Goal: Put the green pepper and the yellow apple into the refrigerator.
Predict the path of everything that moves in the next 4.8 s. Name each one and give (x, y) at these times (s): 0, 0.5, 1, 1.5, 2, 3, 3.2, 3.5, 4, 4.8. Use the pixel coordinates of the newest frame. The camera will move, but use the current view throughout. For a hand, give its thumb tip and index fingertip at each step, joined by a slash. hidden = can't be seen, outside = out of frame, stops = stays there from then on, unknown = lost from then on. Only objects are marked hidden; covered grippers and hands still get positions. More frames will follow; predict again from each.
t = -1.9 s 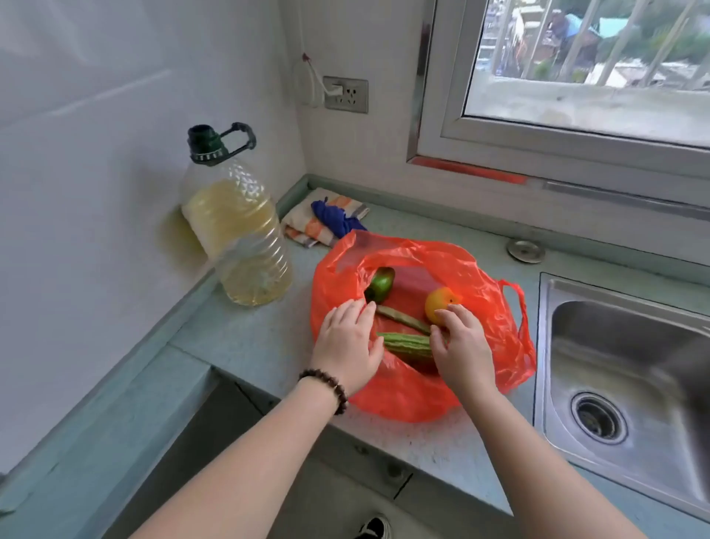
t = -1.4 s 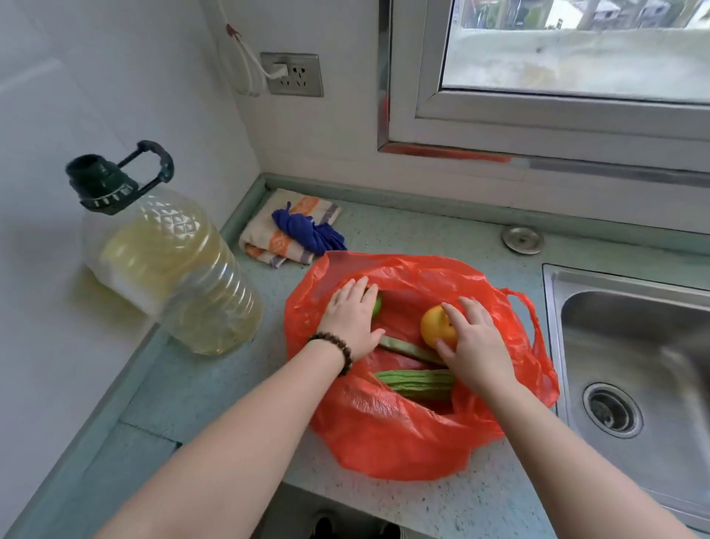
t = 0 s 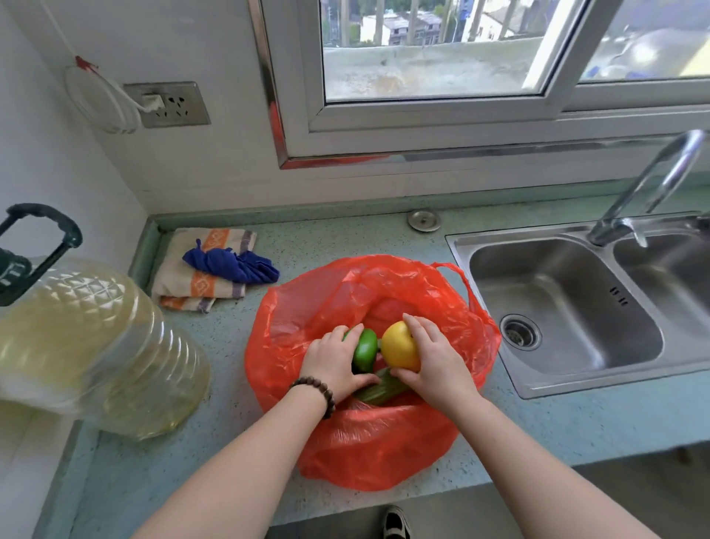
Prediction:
green bell pepper: (362, 349) (355, 364) (375, 365) (707, 517) hidden hidden hidden hidden hidden hidden
yellow apple: (402, 346) (428, 379) (452, 396) outside hidden hidden hidden hidden hidden hidden
left hand: (381, 374)/(361, 319) (365, 396)/(359, 354) (383, 394)/(381, 354) outside unknown
right hand: (391, 369)/(403, 311) (410, 401)/(434, 340) (430, 419)/(464, 358) outside unknown

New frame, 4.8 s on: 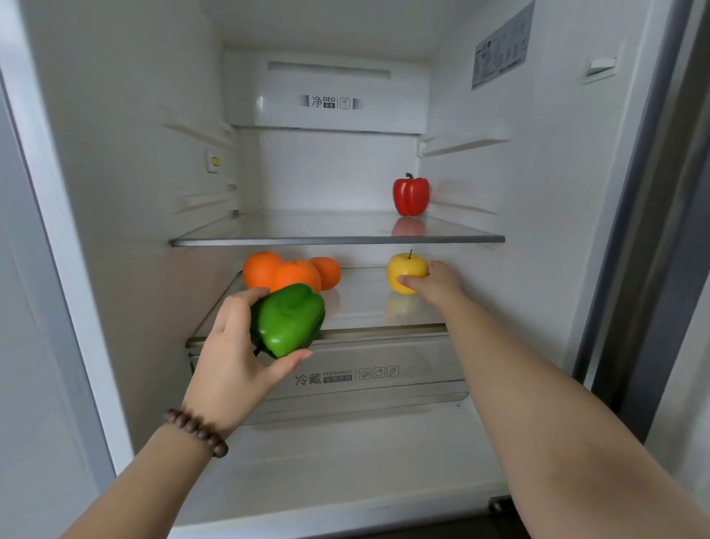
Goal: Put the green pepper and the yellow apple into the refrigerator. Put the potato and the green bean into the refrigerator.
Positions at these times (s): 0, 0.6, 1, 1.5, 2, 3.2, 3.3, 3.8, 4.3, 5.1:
green bell pepper: (287, 319) (335, 199) (369, 192) (369, 193) (372, 193) (384, 199) (384, 199) hidden hidden hidden
left hand: (310, 356)/(272, 291) (361, 215)/(318, 158) (386, 190)/(358, 173) (385, 186)/(365, 186) (389, 193)/(354, 184) (328, 387)/(297, 338) (303, 423)/(268, 369) unknown
right hand: (398, 275)/(427, 266) (405, 315)/(415, 325) (408, 317)/(416, 329) (409, 318)/(415, 325) (409, 317)/(414, 327) (394, 355)/(412, 332) (374, 390)/(391, 360) unknown

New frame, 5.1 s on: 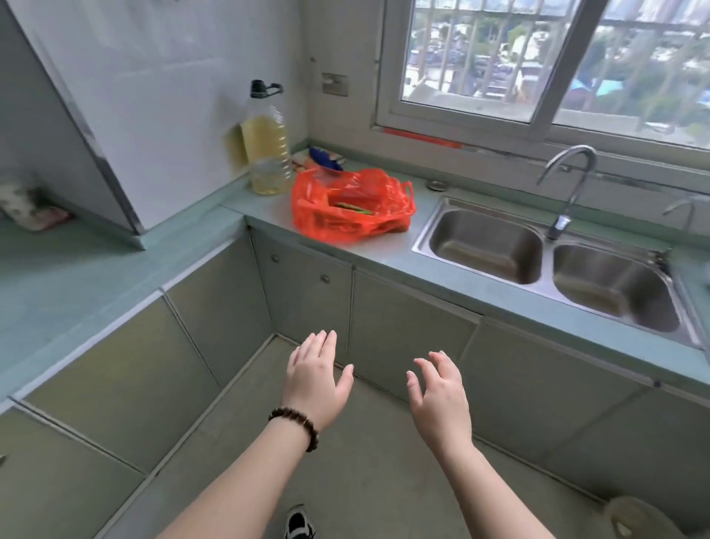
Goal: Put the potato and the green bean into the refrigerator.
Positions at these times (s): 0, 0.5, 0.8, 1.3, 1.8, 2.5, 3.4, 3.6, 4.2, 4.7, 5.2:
potato: hidden hidden hidden hidden (319, 192) (319, 192) (319, 188) (320, 170) (361, 168) (465, 301) outside
long green bean: (353, 207) (353, 207) (353, 207) (353, 207) (353, 207) (353, 207) (354, 206) (355, 186) (409, 186) (479, 357) hidden
red plastic bag: (352, 204) (352, 204) (352, 204) (352, 204) (353, 204) (342, 187) (331, 176) (331, 176) (331, 176) (331, 176) hidden
left hand: (350, 358)/(331, 325) (308, 242)/(295, 222) (315, 210)/(305, 194) (337, 191)/(322, 176) (321, 199)/(302, 192) (312, 186)/(308, 183) (328, 194)/(320, 177) (330, 178)/(321, 160) (369, 179)/(371, 157) (457, 318)/(499, 288) unknown
right hand: (411, 372)/(417, 360) (351, 249)/(356, 247) (354, 225)/(358, 224) (347, 193)/(346, 188) (317, 190)/(312, 184) (329, 176)/(326, 180) (358, 203)/(357, 201) (354, 185)/(355, 180) (401, 181)/(407, 176) (479, 358)/(492, 358) unknown

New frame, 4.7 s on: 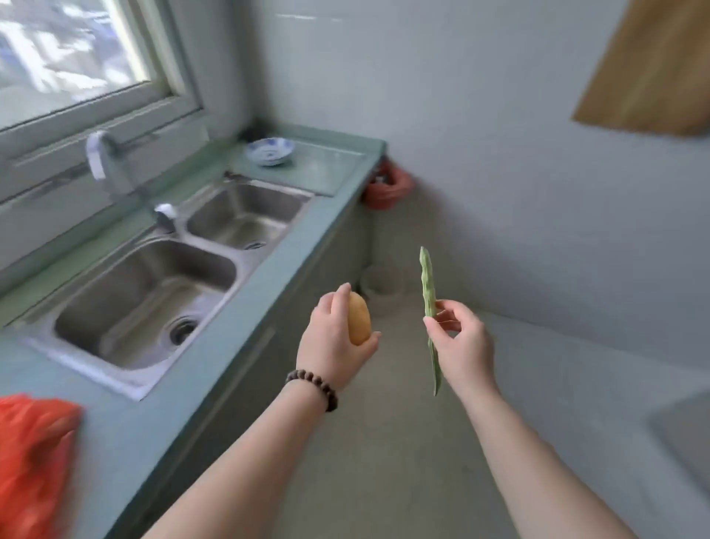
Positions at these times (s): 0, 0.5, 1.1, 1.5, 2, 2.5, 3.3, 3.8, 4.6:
potato: (356, 318) outside outside outside outside outside outside outside outside
long green bean: (429, 317) outside outside outside hidden hidden hidden hidden hidden
left hand: (381, 330)/(349, 280) outside outside outside outside outside outside outside outside
right hand: (425, 319)/(428, 306) outside outside outside unknown

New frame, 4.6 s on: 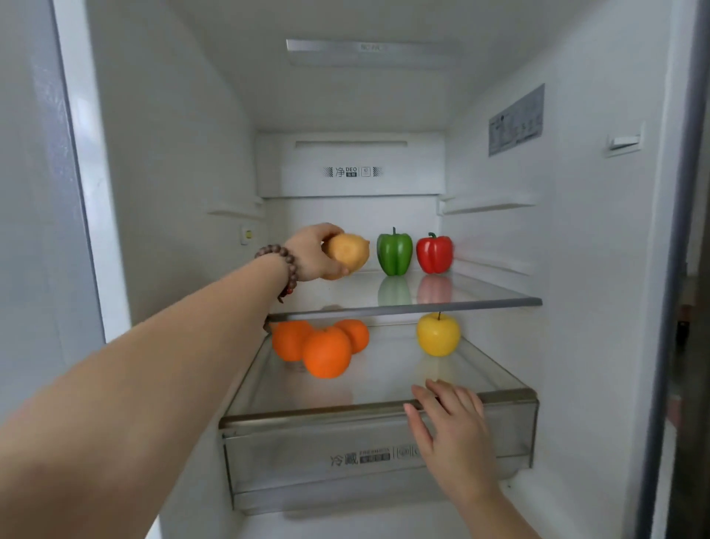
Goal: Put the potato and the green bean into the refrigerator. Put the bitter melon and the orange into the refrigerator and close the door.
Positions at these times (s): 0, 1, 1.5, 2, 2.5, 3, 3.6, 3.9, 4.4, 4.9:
potato: (346, 252) (309, 261) (301, 269) (301, 269) (301, 269) hidden hidden hidden hidden hidden
left hand: (349, 270)/(344, 233) (311, 274)/(309, 248) (306, 254)/(291, 216) (290, 320)/(275, 282) outside unknown
right hand: (412, 401)/(418, 393) (408, 400)/(415, 390) (411, 400)/(420, 390) (414, 408)/(421, 398) outside unknown

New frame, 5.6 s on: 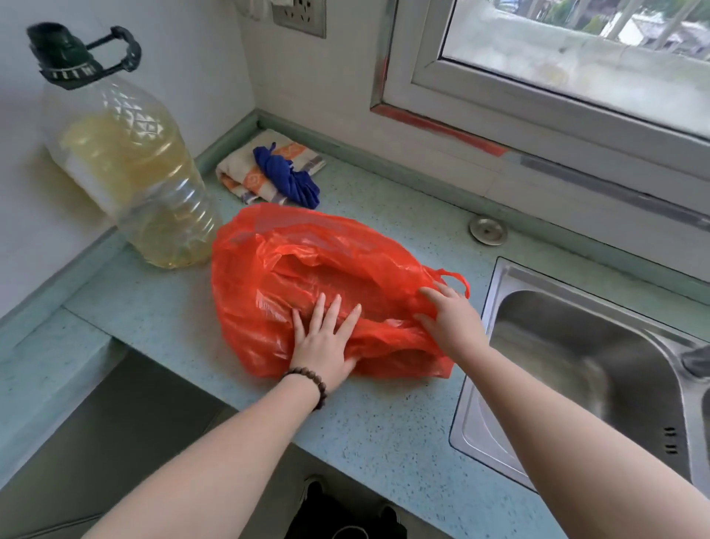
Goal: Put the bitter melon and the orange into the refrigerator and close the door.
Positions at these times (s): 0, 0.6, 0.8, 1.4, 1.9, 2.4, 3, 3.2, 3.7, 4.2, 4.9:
bitter melon: (421, 328) (421, 328) (421, 328) (407, 324) (418, 330) (470, 280) outside outside hidden hidden hidden
orange: hidden (463, 327) (463, 327) (445, 322) (483, 336) (536, 310) outside outside hidden hidden hidden
red plastic bag: (333, 291) (398, 298) (398, 306) (422, 321) (422, 321) (422, 321) (422, 321) (422, 321) hidden hidden hidden
left hand: (360, 350)/(357, 301) (407, 376)/(430, 340) (426, 399)/(419, 366) (428, 348)/(418, 316) (415, 339)/(401, 308) (470, 290)/(454, 258) outside outside unknown
right hand: (418, 314)/(419, 288) (503, 345)/(498, 331) (500, 360)/(495, 345) (445, 323)/(439, 311) (469, 347)/(482, 310) (518, 319)/(545, 279) outside outside unknown

